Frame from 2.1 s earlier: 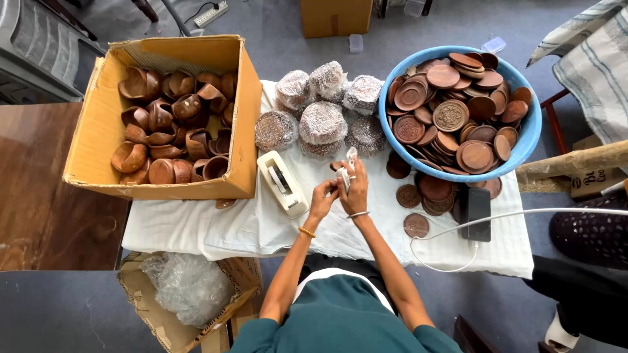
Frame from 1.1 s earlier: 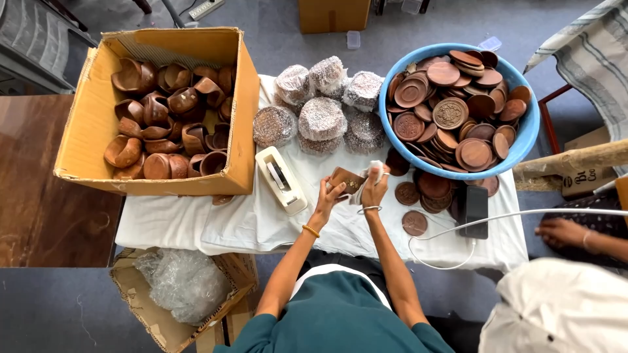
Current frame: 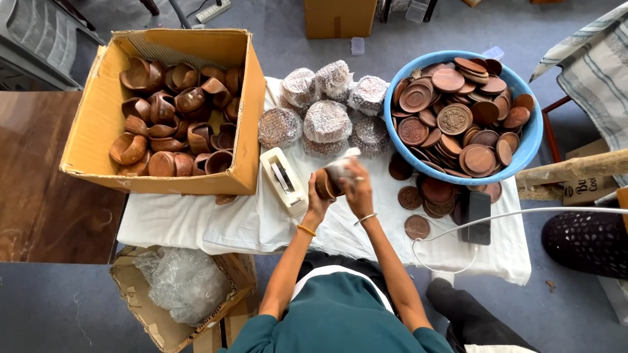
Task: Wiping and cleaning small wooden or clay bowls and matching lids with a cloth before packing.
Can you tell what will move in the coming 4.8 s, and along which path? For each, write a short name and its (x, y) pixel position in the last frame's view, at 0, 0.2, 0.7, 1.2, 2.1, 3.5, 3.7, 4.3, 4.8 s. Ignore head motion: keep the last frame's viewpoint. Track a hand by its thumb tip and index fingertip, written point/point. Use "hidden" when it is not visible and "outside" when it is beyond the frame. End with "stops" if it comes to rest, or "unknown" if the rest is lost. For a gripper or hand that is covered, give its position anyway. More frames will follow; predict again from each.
white wiping cloth: (342, 167) (337, 174) (340, 176) (338, 185) (336, 189) (347, 177) (333, 187) (338, 185) (339, 192)
left hand: (311, 173)/(331, 174) (315, 177)/(328, 173) (301, 176)/(313, 172) (309, 173)/(328, 171) (317, 173)/(336, 176) (304, 173)/(324, 166) (307, 172)/(323, 168) (316, 175)/(333, 171) (318, 174)/(334, 175)
right hand: (342, 178)/(347, 165) (339, 182)/(342, 167) (342, 182)/(347, 175) (330, 199)/(328, 190) (330, 190)/(331, 181) (355, 173)/(359, 167) (334, 189)/(335, 179) (338, 187)/(341, 180) (332, 193)/(333, 184)

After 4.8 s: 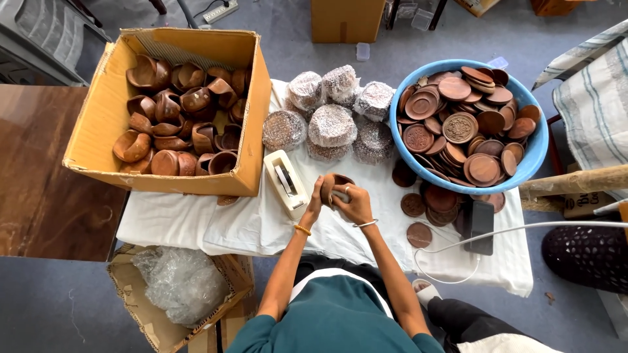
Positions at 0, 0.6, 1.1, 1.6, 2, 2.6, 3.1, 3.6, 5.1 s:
small brown wooden bowl: (334, 187) (333, 184) (328, 187) (346, 192) (339, 192) (353, 188) (348, 191) (342, 196) (337, 191)
white wiping cloth: (339, 195) (344, 208) (337, 178) (357, 172) (341, 177) (364, 174) (361, 179) (346, 178) (333, 195)
left hand: (319, 177)/(335, 178) (317, 176)/(332, 168) (346, 202)/(329, 165) (360, 213)/(344, 168) (356, 209)/(335, 163) (364, 211)/(350, 170) (361, 213)/(344, 174) (349, 209)/(336, 181) (345, 202)/(331, 180)
right hand: (332, 196)/(333, 187) (338, 200)/(339, 192) (340, 190)/(333, 175) (358, 174)/(355, 165) (349, 185)/(345, 167) (367, 176)/(354, 174) (369, 183)/(369, 173) (353, 186)/(354, 172) (338, 201)/(339, 196)

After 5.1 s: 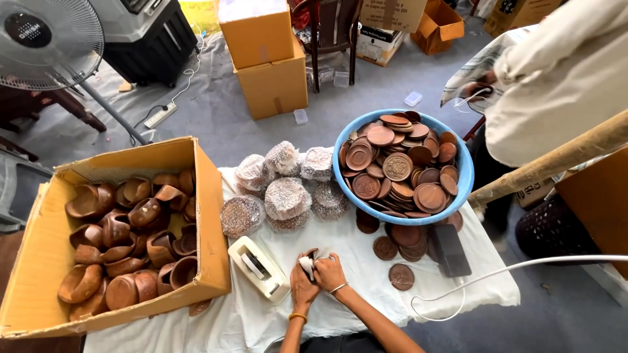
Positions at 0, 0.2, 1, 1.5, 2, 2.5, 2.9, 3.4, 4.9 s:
white wiping cloth: (307, 266) (306, 266) (318, 258) (312, 265) (311, 272) (311, 268) (311, 266) (310, 269) (307, 273)

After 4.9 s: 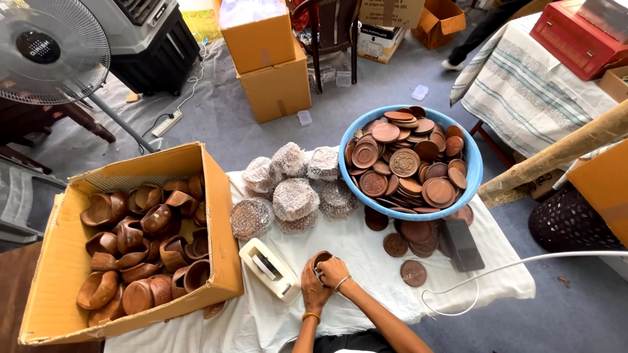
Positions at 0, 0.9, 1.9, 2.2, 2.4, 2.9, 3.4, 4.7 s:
small brown wooden bowl: (321, 264) (320, 265) (323, 269) (322, 266) (324, 269) (323, 266) (325, 269) (328, 247)
white wiping cloth: (318, 274) (319, 271) (326, 265) (321, 271) (325, 261) (321, 270) (324, 275) (346, 235)
left hand: (336, 276)/(313, 255) (336, 278)/(312, 256) (341, 281)/(314, 256) (339, 279)/(315, 256) (339, 278)/(315, 255) (337, 280)/(314, 256) (337, 284)/(315, 257) (329, 251)/(325, 247)
right hand: (323, 275)/(321, 272) (322, 270)/(318, 268) (328, 262)/(328, 260) (325, 271)/(322, 269) (326, 265)/(325, 260) (323, 272)/(321, 269) (329, 273)/(330, 270) (349, 242)/(352, 232)

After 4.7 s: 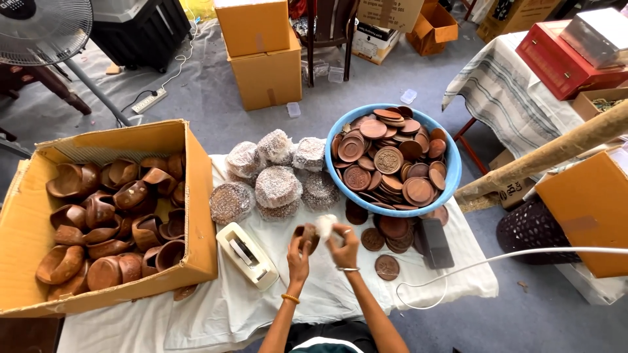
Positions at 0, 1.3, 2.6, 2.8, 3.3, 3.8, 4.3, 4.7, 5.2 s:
small brown wooden bowl: (308, 237) (316, 234) (319, 250) (312, 247) (320, 249) (315, 238) (316, 247) (299, 252) (321, 252)
white wiping cloth: (326, 227) (332, 223) (325, 224) (315, 229) (325, 241) (329, 229) (322, 223) (313, 233) (331, 230)
left hand: (308, 242)/(305, 237) (319, 248)/(322, 240) (317, 241)/(317, 240) (305, 240)/(304, 239) (308, 249)/(303, 245) (297, 241)/(309, 238) (306, 245)/(316, 242) (301, 243)/(307, 239) (305, 243)/(319, 245)
right hand: (328, 234)/(332, 225) (327, 226)/(327, 213) (323, 230)/(317, 230) (310, 237)/(309, 234) (327, 225)/(319, 234) (320, 234)/(326, 216) (323, 230)/(324, 211) (300, 252)/(296, 237) (341, 227)/(329, 227)

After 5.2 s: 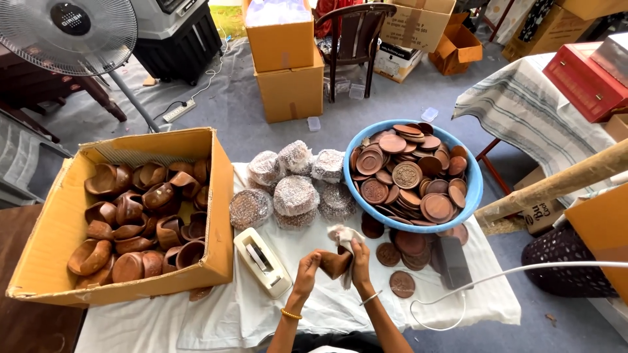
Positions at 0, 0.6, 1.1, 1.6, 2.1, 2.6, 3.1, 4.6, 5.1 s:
small brown wooden bowl: (334, 263) (312, 257) (336, 253) (322, 245) (314, 235) (311, 237) (322, 248) (321, 242) (328, 244)
white wiping cloth: (344, 241) (330, 240) (349, 253) (340, 251) (347, 239) (333, 262) (352, 252) (331, 260) (345, 245)
left hand: (318, 252)/(331, 255) (312, 257)/(319, 251) (312, 244)/(324, 243) (326, 254)/(322, 237) (294, 230)/(315, 218) (311, 239)/(313, 221) (311, 235)/(324, 234) (313, 236)/(330, 233) (319, 236)/(331, 230)
right hand: (354, 239)/(343, 239) (310, 258)/(308, 244) (359, 239)/(342, 235) (340, 251)/(337, 245) (355, 236)/(361, 227) (324, 261)/(320, 251) (332, 254)/(326, 248) (327, 258)/(324, 249) (352, 241)/(360, 236)

